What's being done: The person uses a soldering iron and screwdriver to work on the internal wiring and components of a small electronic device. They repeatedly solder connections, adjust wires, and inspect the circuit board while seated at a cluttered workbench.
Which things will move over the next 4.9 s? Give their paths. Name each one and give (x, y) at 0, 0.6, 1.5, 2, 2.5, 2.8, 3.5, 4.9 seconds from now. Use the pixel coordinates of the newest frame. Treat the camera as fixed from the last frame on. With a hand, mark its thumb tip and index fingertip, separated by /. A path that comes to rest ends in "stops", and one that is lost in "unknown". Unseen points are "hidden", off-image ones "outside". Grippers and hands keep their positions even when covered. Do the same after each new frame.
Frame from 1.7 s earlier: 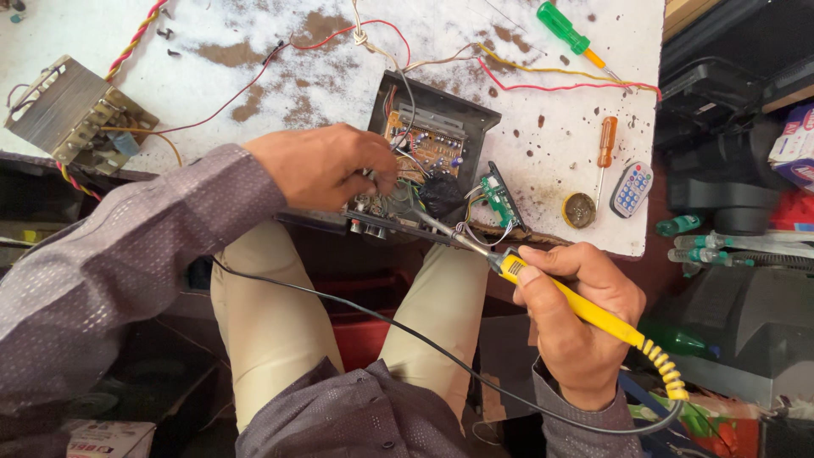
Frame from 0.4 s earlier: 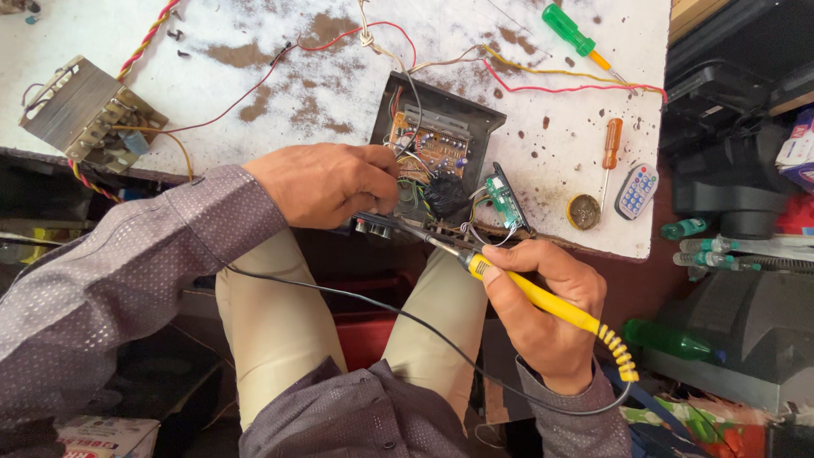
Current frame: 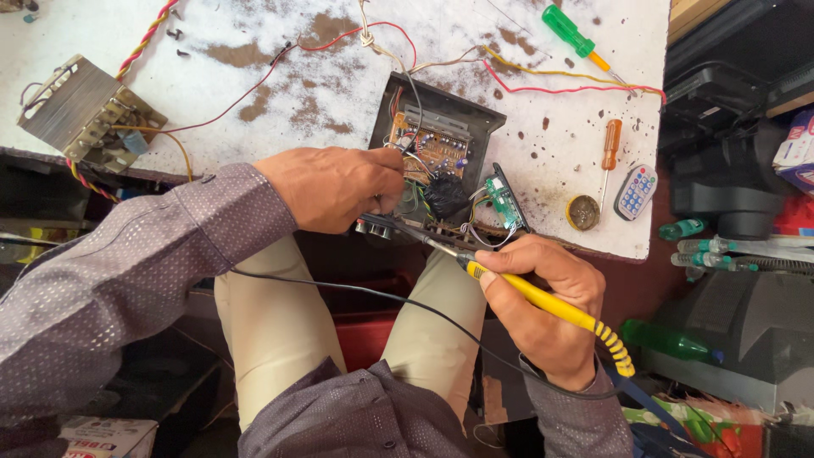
left hand: (370, 210)/(380, 207) (358, 211)/(379, 205) (359, 213)/(376, 207) (371, 210)/(380, 212) (367, 210)/(376, 205) (364, 205)/(372, 198) (352, 218)/(352, 214) (359, 222)/(385, 215)

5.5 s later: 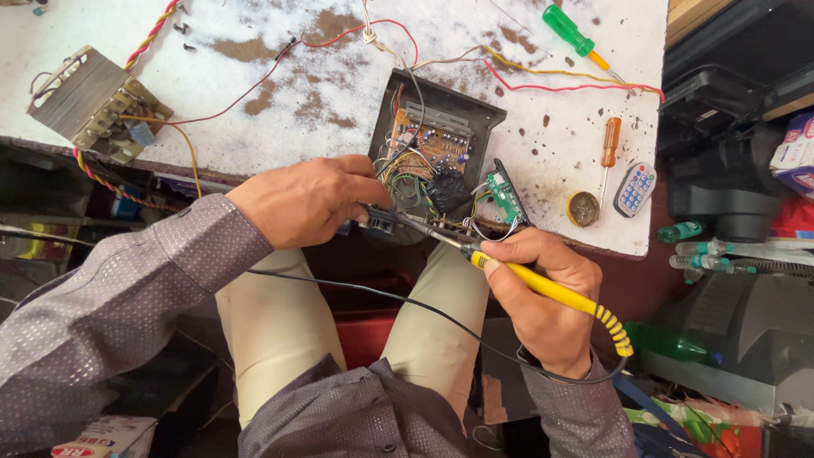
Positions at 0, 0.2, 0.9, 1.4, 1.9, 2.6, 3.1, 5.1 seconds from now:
yellow soldering iron: (514, 272) (513, 272) (541, 272) (549, 273) (573, 279) (579, 285) (582, 297) hidden
left hand: (362, 216)/(387, 205) (363, 219)/(385, 205) (361, 216)/(377, 201) (360, 207)/(380, 202) (355, 197)/(380, 202) (363, 204)/(376, 201) (360, 224)/(369, 209) (209, 281)/(191, 255)
right hand: (492, 261)/(489, 250) (490, 262)/(489, 250) (529, 263)/(524, 247) (538, 264)/(534, 249) (567, 270)/(566, 257) (575, 278)/(575, 263) (579, 284)/(582, 263) (161, 190)/(164, 160)

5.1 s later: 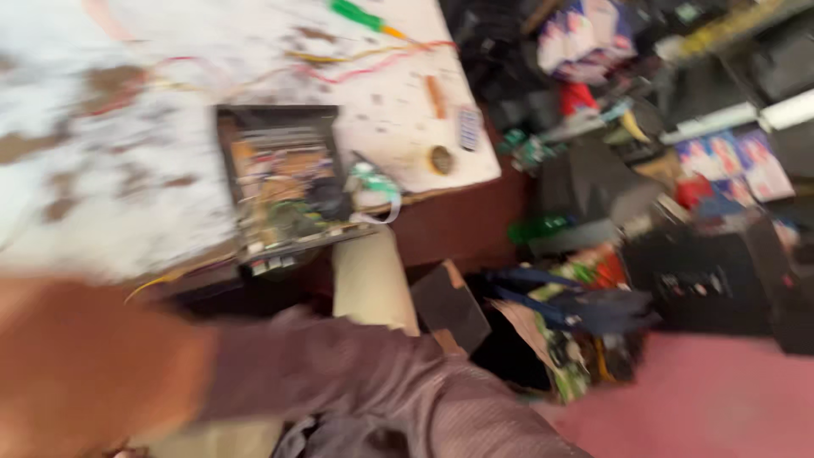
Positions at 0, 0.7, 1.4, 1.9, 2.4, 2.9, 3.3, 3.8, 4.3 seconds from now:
orange-handled screwdriver: (439, 109) (438, 106) (393, 169) (370, 182) (361, 181) (362, 187) (342, 168) (359, 184) (353, 172)
left hand: (132, 410)/(88, 399) (289, 301)/(283, 286) (309, 277)/(304, 266) (298, 267)/(297, 262) (293, 263)/(297, 263) (292, 260)/(294, 268) (292, 258)/(293, 268) (294, 257)/(293, 265) (291, 251)/(273, 251)
right hand: (61, 337)/(43, 302) (444, 115)/(444, 116) (357, 188)/(364, 171) (330, 203)/(337, 187) (324, 201)/(328, 188) (328, 201)/(322, 186) (317, 194)/(312, 184) (327, 192)/(324, 190) (322, 193)/(325, 184)

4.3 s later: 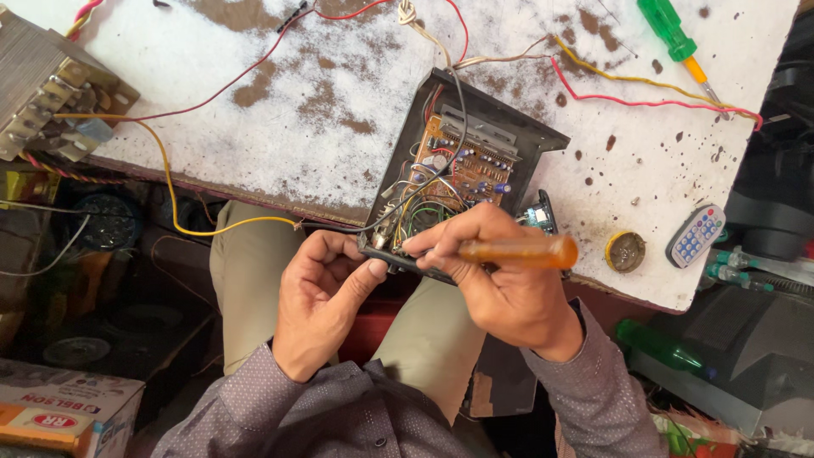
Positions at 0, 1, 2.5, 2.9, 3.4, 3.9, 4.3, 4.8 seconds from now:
orange-handled screwdriver: (490, 252) (487, 273) (494, 254) (491, 252) (478, 207) (663, 217) (673, 215) (696, 166)
left hand: (376, 267)/(360, 255) (375, 263)/(362, 251) (375, 261)/(363, 249) (375, 261)/(363, 249) (374, 258)/(363, 247) (379, 248)/(365, 236) (383, 229)/(378, 225) (133, 262)/(133, 267)
right hand: (441, 251)/(449, 246) (438, 255)/(443, 252) (442, 250)/(453, 246) (437, 247)/(451, 243) (428, 227)/(441, 218) (611, 225)/(631, 222) (641, 210)/(634, 219) (658, 180)/(679, 175)

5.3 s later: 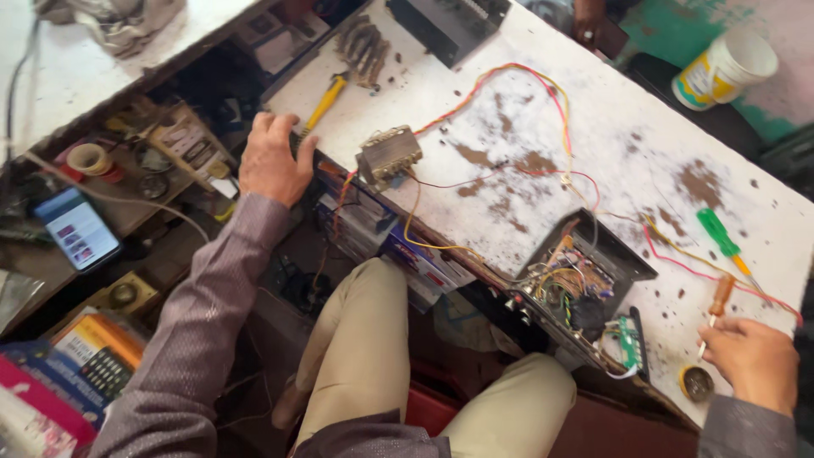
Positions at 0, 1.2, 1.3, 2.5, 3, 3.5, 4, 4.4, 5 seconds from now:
yellow soldering iron: (326, 100) (619, 443) outside (635, 443) (634, 440) (628, 436) (629, 431) (643, 429) (657, 405)
left hand: (315, 131)/(296, 119) outside/(511, 447) (502, 423)/(496, 402) (505, 311)/(510, 280) (510, 305)/(513, 285) (510, 296)/(514, 283) (510, 295)/(513, 282) (518, 295)/(527, 278) (524, 305)/(535, 291)
right hand: (700, 322)/(710, 324) outside outside (655, 388)/(653, 369) (647, 366)/(644, 344) (637, 351)/(636, 334) (636, 352)/(635, 339) (651, 366)/(643, 356) (666, 356)/(648, 356)

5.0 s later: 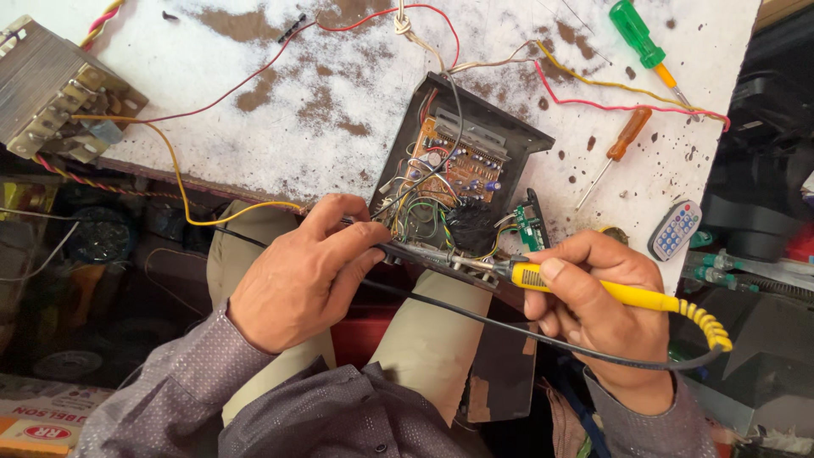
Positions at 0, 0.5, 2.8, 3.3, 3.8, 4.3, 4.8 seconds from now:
orange-handled screwdriver: (616, 153) (616, 153) (616, 153) (616, 153) (616, 153) (628, 158) (536, 273)
right hand: (558, 267)/(539, 267) (573, 270)/(551, 269) (265, 316)/(266, 292) (295, 214)/(311, 214) (649, 190)/(630, 193) (623, 138)/(621, 148) (513, 274)/(540, 261)

